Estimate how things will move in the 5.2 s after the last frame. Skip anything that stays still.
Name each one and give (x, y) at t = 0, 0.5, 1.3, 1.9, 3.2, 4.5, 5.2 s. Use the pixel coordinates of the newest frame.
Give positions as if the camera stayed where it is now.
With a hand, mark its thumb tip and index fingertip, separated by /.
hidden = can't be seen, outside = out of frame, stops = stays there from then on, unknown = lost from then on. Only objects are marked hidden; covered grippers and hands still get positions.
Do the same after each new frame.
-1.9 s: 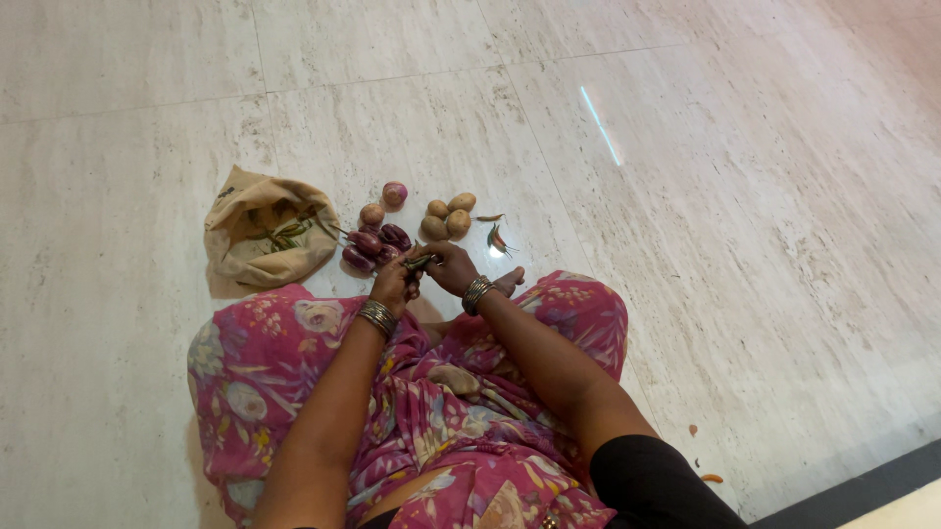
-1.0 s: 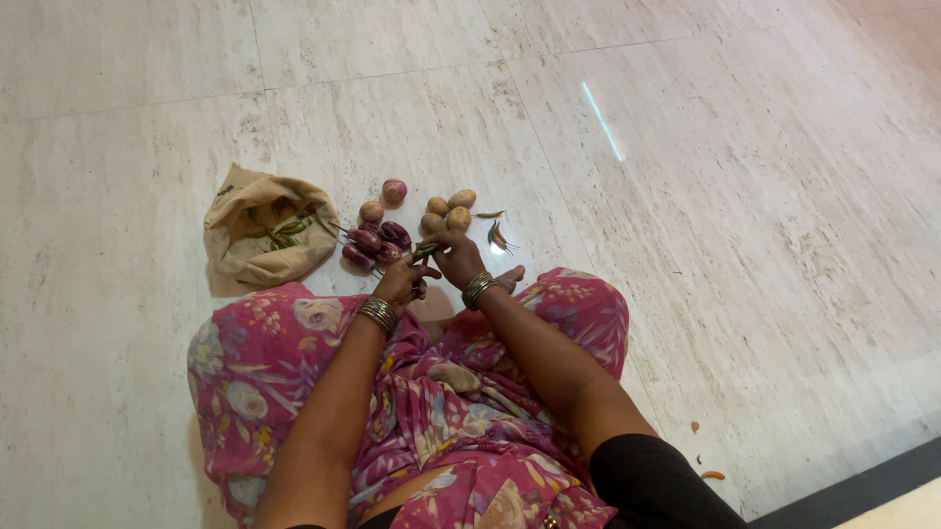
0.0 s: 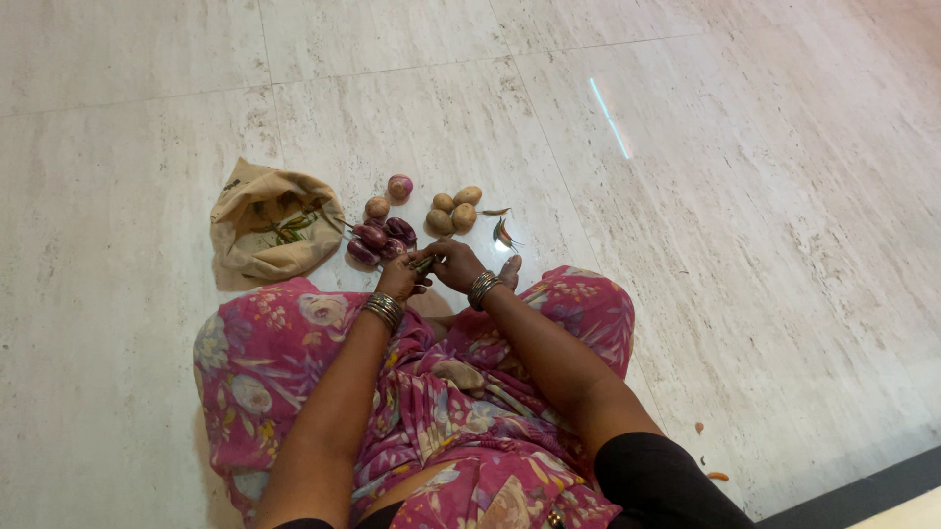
bunch of green chillies: (423, 263) (434, 243) (434, 243) (431, 250) (427, 257) (422, 262) (422, 252)
right hand: (431, 263)/(420, 257) (444, 244)/(434, 236) (444, 244)/(433, 236) (442, 247)/(429, 242) (437, 255)/(428, 249) (430, 263)/(420, 255) (430, 257)/(425, 245)

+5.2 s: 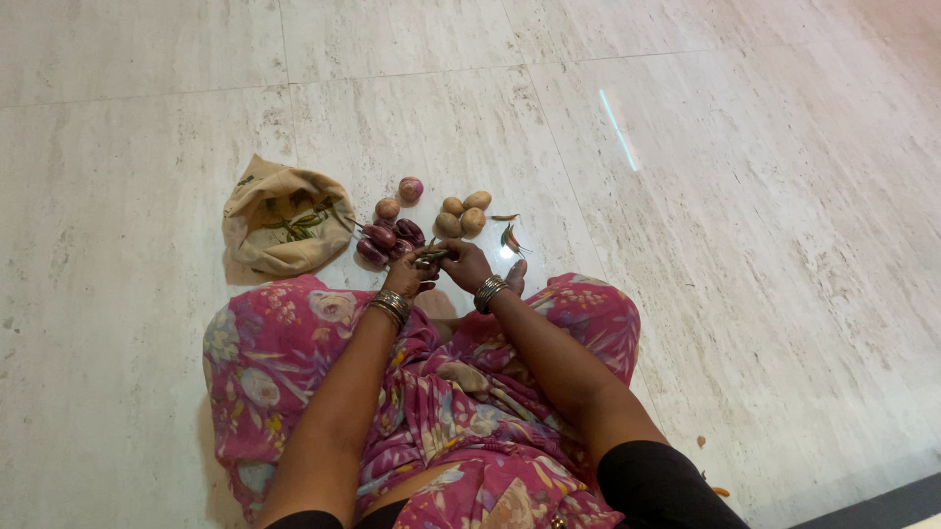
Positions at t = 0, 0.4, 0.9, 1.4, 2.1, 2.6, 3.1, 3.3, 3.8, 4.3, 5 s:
left hand: (436, 269)/(433, 249) (439, 268)/(441, 253) (440, 271)/(442, 254) (438, 270)/(440, 254) (442, 274)/(442, 260) (442, 275)/(440, 261) (440, 277)/(434, 269) (438, 275)/(436, 269) (420, 268)/(425, 259) stops
right hand: (439, 260)/(434, 248) (447, 250)/(445, 240) (448, 249)/(445, 242) (440, 262)/(439, 253) (448, 252)/(446, 246) (446, 260)/(442, 253) (439, 275)/(435, 268) (443, 269)/(439, 261) (428, 259)/(424, 258) stops

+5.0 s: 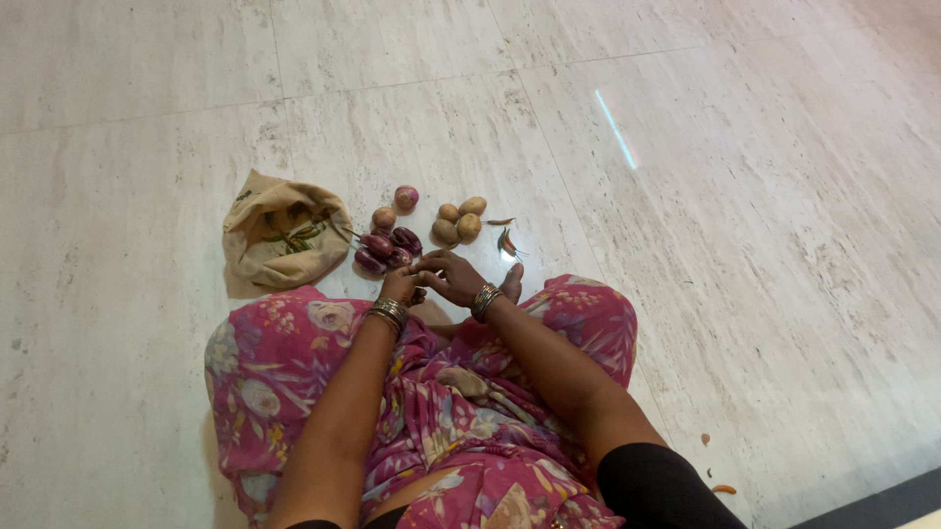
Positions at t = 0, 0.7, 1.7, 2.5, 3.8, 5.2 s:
bunch of green chillies: (419, 272) (439, 269) (436, 265) (439, 252) (437, 251) (429, 262)
right hand: (424, 275)/(417, 267) (449, 261)/(439, 261) (443, 262)/(437, 253) (444, 253)/(438, 242) (442, 255)/(442, 243) (435, 267)/(431, 257)

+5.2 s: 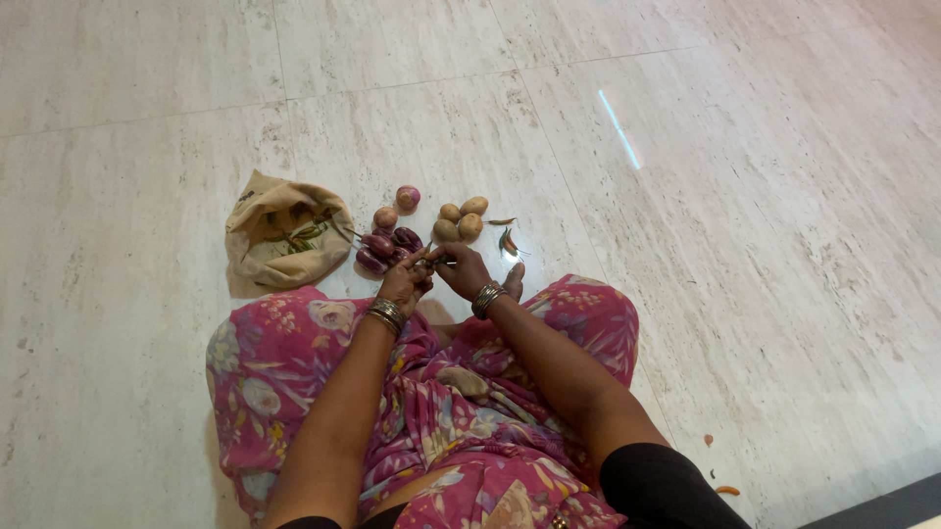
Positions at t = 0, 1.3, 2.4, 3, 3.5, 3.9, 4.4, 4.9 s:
bunch of green chillies: (431, 260) (425, 265) (435, 255) (440, 255) (434, 256) (433, 264) (446, 244) (443, 248)
right hand: (437, 265)/(433, 256) (433, 270)/(428, 262) (438, 258)/(437, 250) (442, 256)/(440, 247) (439, 259)/(435, 250) (430, 269)/(428, 258) (445, 248)/(443, 239) (445, 250)/(442, 241)

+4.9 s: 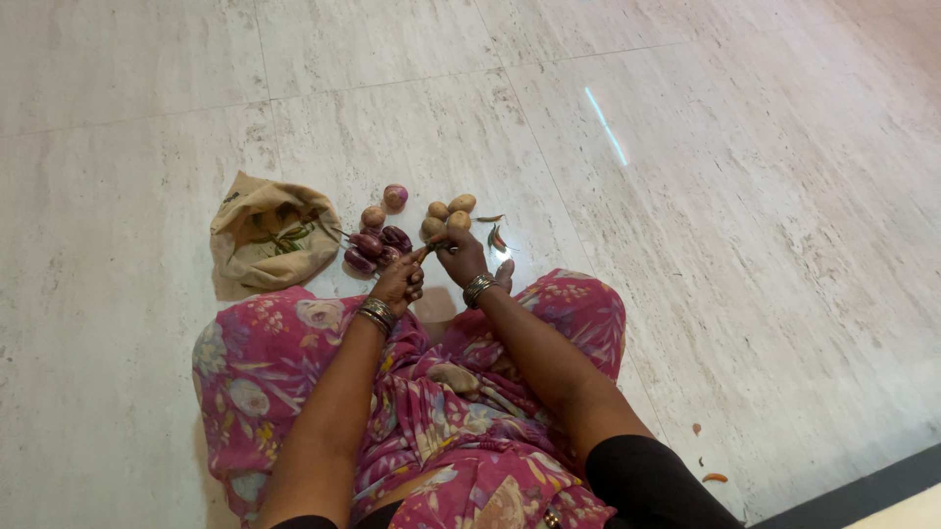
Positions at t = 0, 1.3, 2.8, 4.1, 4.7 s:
right hand: (438, 249)/(434, 240) (435, 256)/(428, 248) (436, 252)/(429, 245) (427, 263)/(420, 256) (427, 262)/(420, 253)

